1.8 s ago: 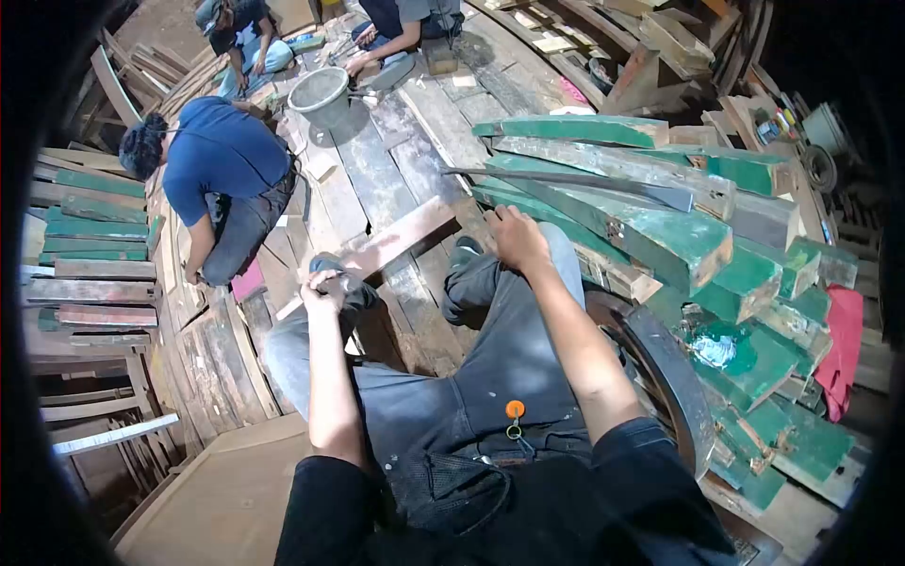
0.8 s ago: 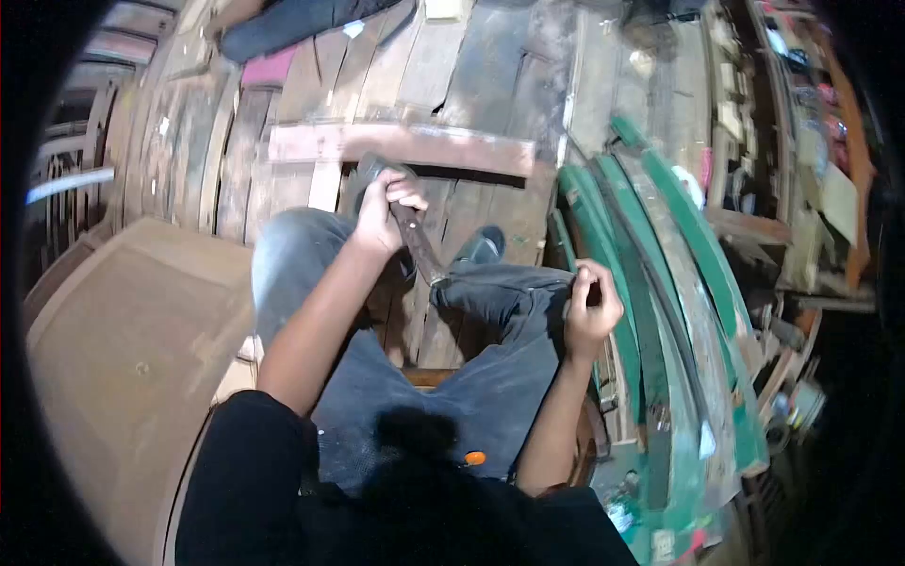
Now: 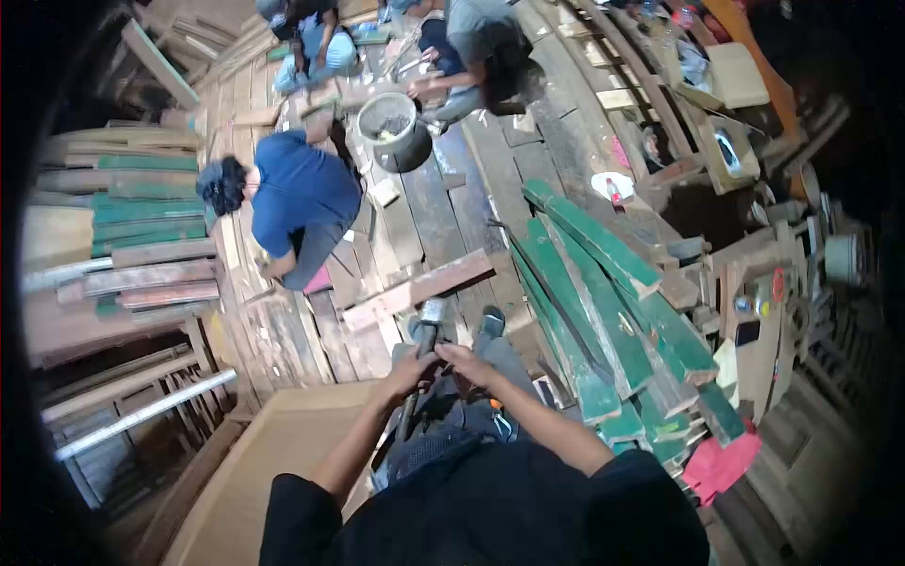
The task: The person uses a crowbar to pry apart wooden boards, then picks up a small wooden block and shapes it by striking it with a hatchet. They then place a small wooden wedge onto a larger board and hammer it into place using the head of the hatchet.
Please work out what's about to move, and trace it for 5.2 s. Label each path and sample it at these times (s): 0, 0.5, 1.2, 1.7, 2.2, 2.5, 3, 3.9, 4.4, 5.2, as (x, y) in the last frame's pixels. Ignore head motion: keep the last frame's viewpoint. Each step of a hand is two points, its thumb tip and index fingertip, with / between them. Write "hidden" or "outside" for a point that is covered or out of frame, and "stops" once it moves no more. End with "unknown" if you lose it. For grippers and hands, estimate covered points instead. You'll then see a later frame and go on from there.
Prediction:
hatchet: (423, 351) (551, 330) (418, 422) (467, 393) (543, 262) (558, 239) (379, 307) (455, 405) (380, 289) (333, 259)
long pale wooden board: (725, 365) (725, 365) (725, 365) (725, 365) (725, 365) (725, 365) (725, 365) (756, 393) (806, 338) (535, 191)
left hand: (438, 354)/(434, 359) (417, 311)/(418, 293) (415, 186)/(426, 194) (580, 255)/(587, 259) (564, 245)/(541, 262) (583, 222)/(553, 240) (705, 274)/(701, 282) (762, 377)/(763, 369) (827, 287)/(831, 283) (547, 171)/(559, 168)
right hand: (440, 348)/(433, 357) (573, 307)/(570, 320) (410, 420)/(417, 422) (458, 391)/(459, 401) (509, 240)/(529, 274) (522, 216)/(520, 250) (402, 300)/(397, 302) (448, 409)/(444, 401) (394, 290)/(384, 285) (333, 253)/(323, 246)

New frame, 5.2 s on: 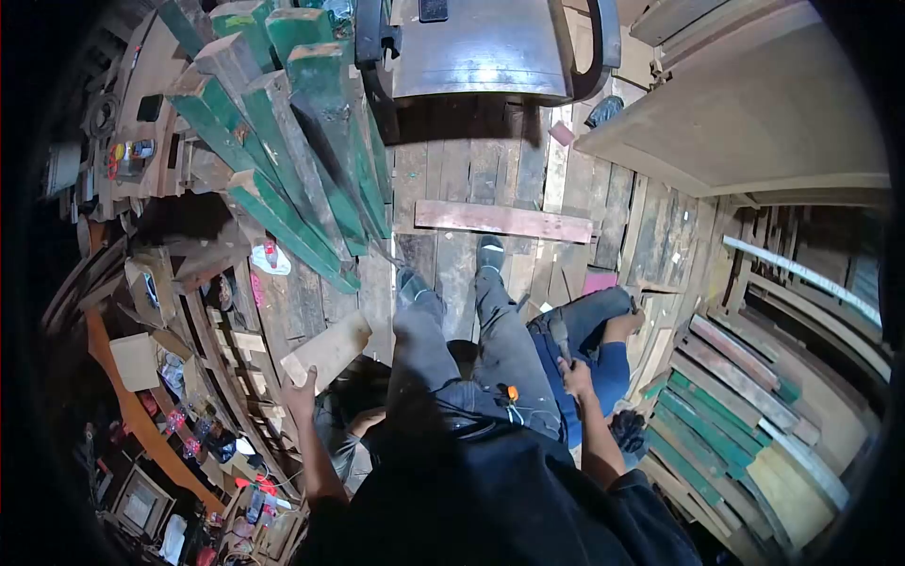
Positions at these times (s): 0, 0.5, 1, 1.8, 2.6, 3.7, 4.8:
hatchet: (563, 351) (581, 373) (564, 363) (584, 248) (461, 168) (504, 124) (434, 167)
long pale wooden board: (328, 352) (348, 345) (326, 332) (390, 345) (411, 312) (424, 309) (431, 299)
left hand: (312, 370)/(300, 365) (332, 365)/(323, 360) (319, 346)/(311, 342) (386, 358)/(370, 342) (405, 318)/(397, 309) (424, 306)/(407, 310) (371, 312)/(363, 315)
right hand: (559, 359)/(566, 367) (576, 378)/(581, 393) (558, 366)/(563, 379) (574, 243)/(582, 253) (458, 154)/(456, 161) (501, 120)/(494, 120) (433, 160)/(433, 165)

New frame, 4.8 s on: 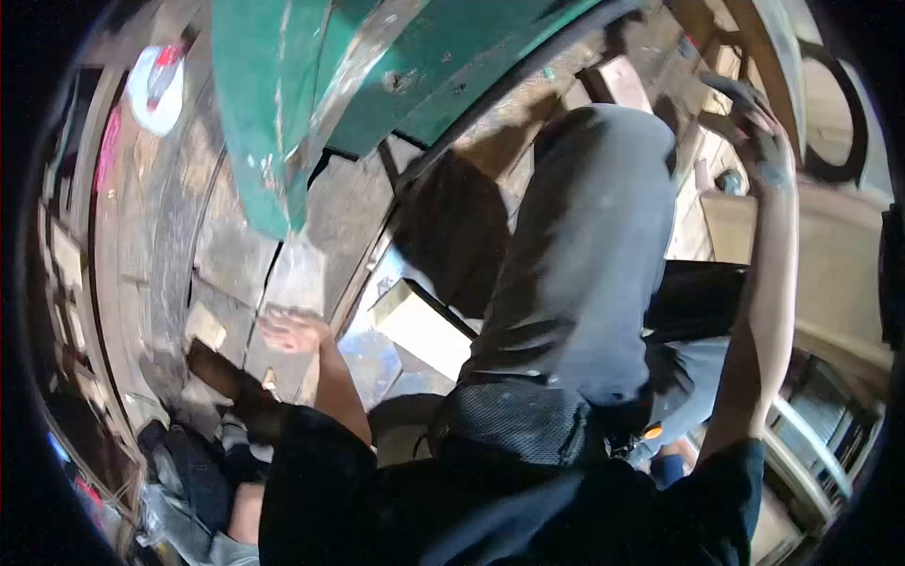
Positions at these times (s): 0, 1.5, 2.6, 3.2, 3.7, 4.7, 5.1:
hatchet: (742, 113) (669, 466) (628, 266) (661, 157) (660, 174) (686, 196) (681, 193)
small pale wooden block: hidden hidden (622, 412) (686, 169) (669, 188) (668, 190) (680, 212)
left hand: (286, 309)/(267, 309) (552, 468)/(590, 385) (640, 260)/(639, 234) (676, 136)/(669, 144) (679, 154)/(669, 160) (704, 191)/(694, 185) (701, 194)/(688, 189)
right hand: (758, 105)/(760, 114) (626, 490)/(657, 458) (611, 407)/(633, 422) (691, 178)/(697, 166) (683, 200)/(682, 182) (668, 199)/(676, 190) (651, 216)/(651, 205)

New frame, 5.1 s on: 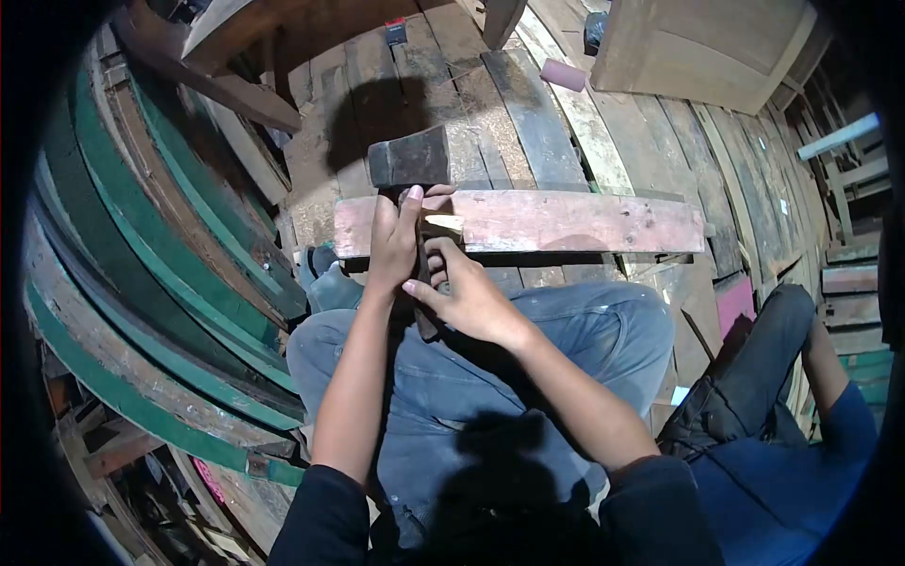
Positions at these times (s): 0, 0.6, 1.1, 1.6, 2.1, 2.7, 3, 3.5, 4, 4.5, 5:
hatchet: (416, 215) (575, 173) (563, 180) (470, 207) (459, 203) (455, 222) (461, 212) (470, 225) (484, 177) (468, 219) (494, 152)
small pale wooden block: (441, 228) (419, 254) (429, 214) (394, 196) (397, 202) (405, 202) (408, 200) (407, 203) (408, 204) (413, 202) (420, 200)
left hand: (416, 187)/(423, 194) (419, 264)/(419, 209) (420, 218)/(404, 190) (385, 207)/(377, 183) (379, 208)/(379, 185) (390, 210)/(388, 184) (390, 209)/(388, 182) (389, 211)/(386, 184) (389, 212)/(389, 185) (394, 211)/(394, 185) (398, 212)/(399, 185)
right hand: (416, 285)/(426, 258) (556, 180)/(557, 196) (554, 182)/(550, 209) (469, 232)/(468, 242) (458, 238)/(464, 243) (455, 259)/(466, 266) (463, 251)/(468, 257) (477, 257)/(488, 262) (479, 240)/(482, 235) (468, 259)/(476, 267) (435, 294)/(440, 225)

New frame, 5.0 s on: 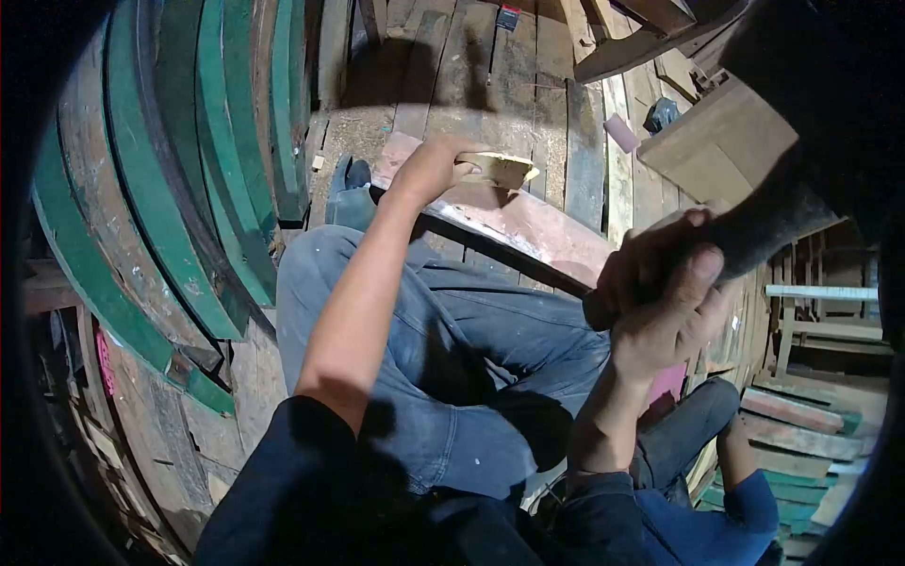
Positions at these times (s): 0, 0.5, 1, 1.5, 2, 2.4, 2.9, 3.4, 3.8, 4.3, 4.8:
hatchet: (771, 212) (558, 220) (555, 214) (601, 226) (539, 244) (557, 258) (569, 269) (574, 273) (614, 275) (592, 270) (562, 257)
small pale wooden block: (496, 170) (495, 178) (500, 150) (531, 148) (465, 223) (465, 239) (467, 180) (441, 170) stops
left hand: (473, 169)/(487, 147) (483, 175)/(495, 153) (477, 162)/(491, 138) (506, 152)/(528, 127) (475, 213)/(509, 175) (453, 233)/(472, 214) (461, 163)/(467, 146) (517, 222)/(518, 206) (524, 223)/(524, 206) (505, 213)/(508, 200) (494, 200)/(492, 195)
right hand: (696, 249)/(677, 211) (543, 251)/(540, 260) (531, 254)/(534, 256) (576, 263)/(566, 268) (525, 272)/(525, 281) (559, 263)/(543, 273) (577, 266)/(566, 273) (582, 267)/(572, 273) (620, 277)/(603, 280) (592, 272)/(579, 286) (554, 269)/(549, 286)

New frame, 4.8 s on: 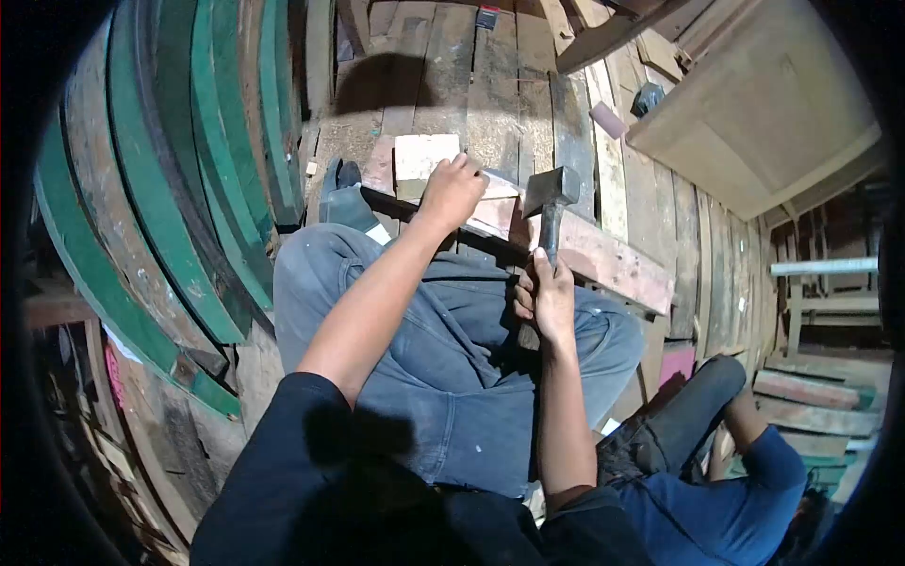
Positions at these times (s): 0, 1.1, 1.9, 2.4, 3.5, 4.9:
hatchet: (547, 236) (567, 199) (596, 195) (525, 223) (508, 220) (531, 228)
thin wooden wedge: (498, 194) (491, 194) (491, 195) (486, 193) (473, 191) (493, 195)
left hand: (480, 190)/(478, 186) (474, 191)/(475, 193) (477, 196)/(478, 187) (477, 197)/(478, 193) (453, 130)/(457, 118) (485, 196)/(487, 188)
right hand: (540, 249)/(536, 266) (554, 233)/(546, 249) (579, 230)/(566, 239) (523, 239)/(522, 257) (498, 246)/(497, 257) (533, 240)/(526, 250)

